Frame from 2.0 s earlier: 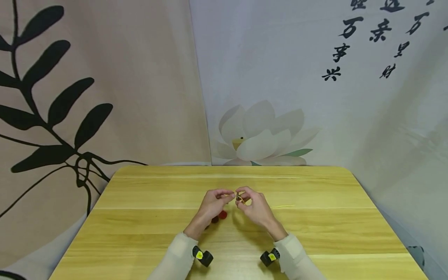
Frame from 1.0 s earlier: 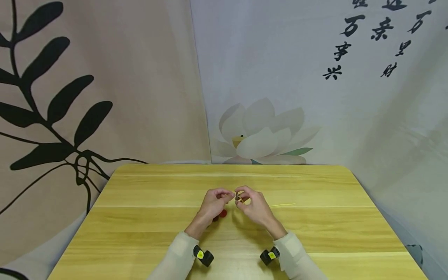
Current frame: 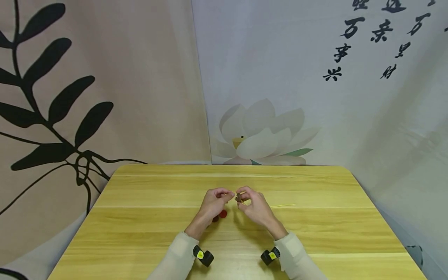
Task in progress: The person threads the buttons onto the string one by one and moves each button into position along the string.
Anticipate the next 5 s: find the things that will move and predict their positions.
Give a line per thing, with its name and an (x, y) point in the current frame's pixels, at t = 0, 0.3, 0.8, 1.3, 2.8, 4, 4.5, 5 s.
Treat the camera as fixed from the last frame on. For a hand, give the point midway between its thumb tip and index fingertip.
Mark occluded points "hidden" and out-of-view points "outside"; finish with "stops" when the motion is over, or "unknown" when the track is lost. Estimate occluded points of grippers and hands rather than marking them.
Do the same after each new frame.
brown button: (239, 198) (239, 199) (241, 198) (241, 200) (247, 201) (256, 203) (258, 206) (260, 207)
right hand: (232, 199) (233, 199) (235, 200) (236, 200) (242, 201) (250, 205) (253, 206) (254, 207)

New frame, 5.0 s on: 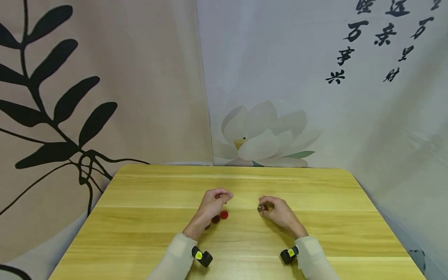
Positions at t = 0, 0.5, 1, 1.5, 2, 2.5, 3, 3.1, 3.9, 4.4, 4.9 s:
right hand: (255, 209) (256, 209) (256, 209) (254, 206) (245, 197) (233, 195) (229, 197) (229, 197) (234, 197) (236, 197) (238, 196)

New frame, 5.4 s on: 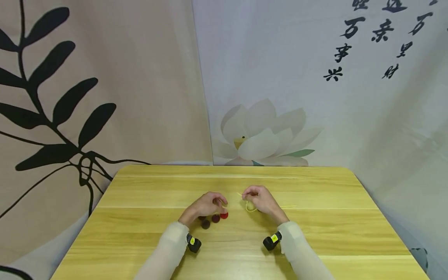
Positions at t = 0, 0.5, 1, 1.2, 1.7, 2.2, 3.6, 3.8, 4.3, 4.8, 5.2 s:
bright red button: (224, 215) (224, 215) (224, 214) (224, 214) (224, 213) (225, 211) (227, 206) (226, 203) (226, 197) (226, 195) (228, 193)
yellow string: (249, 209) (252, 210) (251, 210) (252, 211) (251, 211) (251, 211) (249, 210) (249, 209) (245, 206) (245, 202) (244, 199)
left hand: (223, 208) (223, 210) (223, 213) (223, 213) (221, 213) (221, 211) (223, 205) (222, 201) (221, 195) (221, 193) (223, 190)

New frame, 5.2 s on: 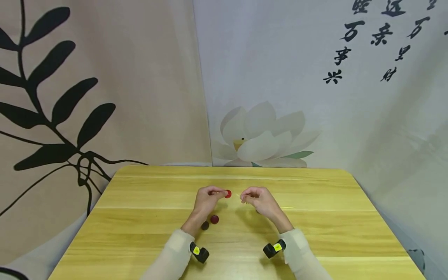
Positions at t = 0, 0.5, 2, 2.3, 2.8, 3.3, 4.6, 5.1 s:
right hand: (238, 197) (237, 196) (235, 199) (234, 198) (233, 197) (231, 197) (228, 195) (227, 197)

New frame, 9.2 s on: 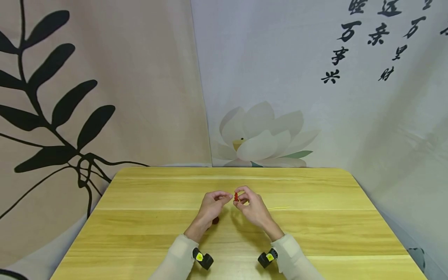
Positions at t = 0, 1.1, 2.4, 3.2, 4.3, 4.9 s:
bright red button: (236, 197) (238, 198) (237, 194) (241, 198) (244, 199) (247, 200)
right hand: (230, 198) (233, 199) (232, 196) (235, 198) (239, 199) (242, 201)

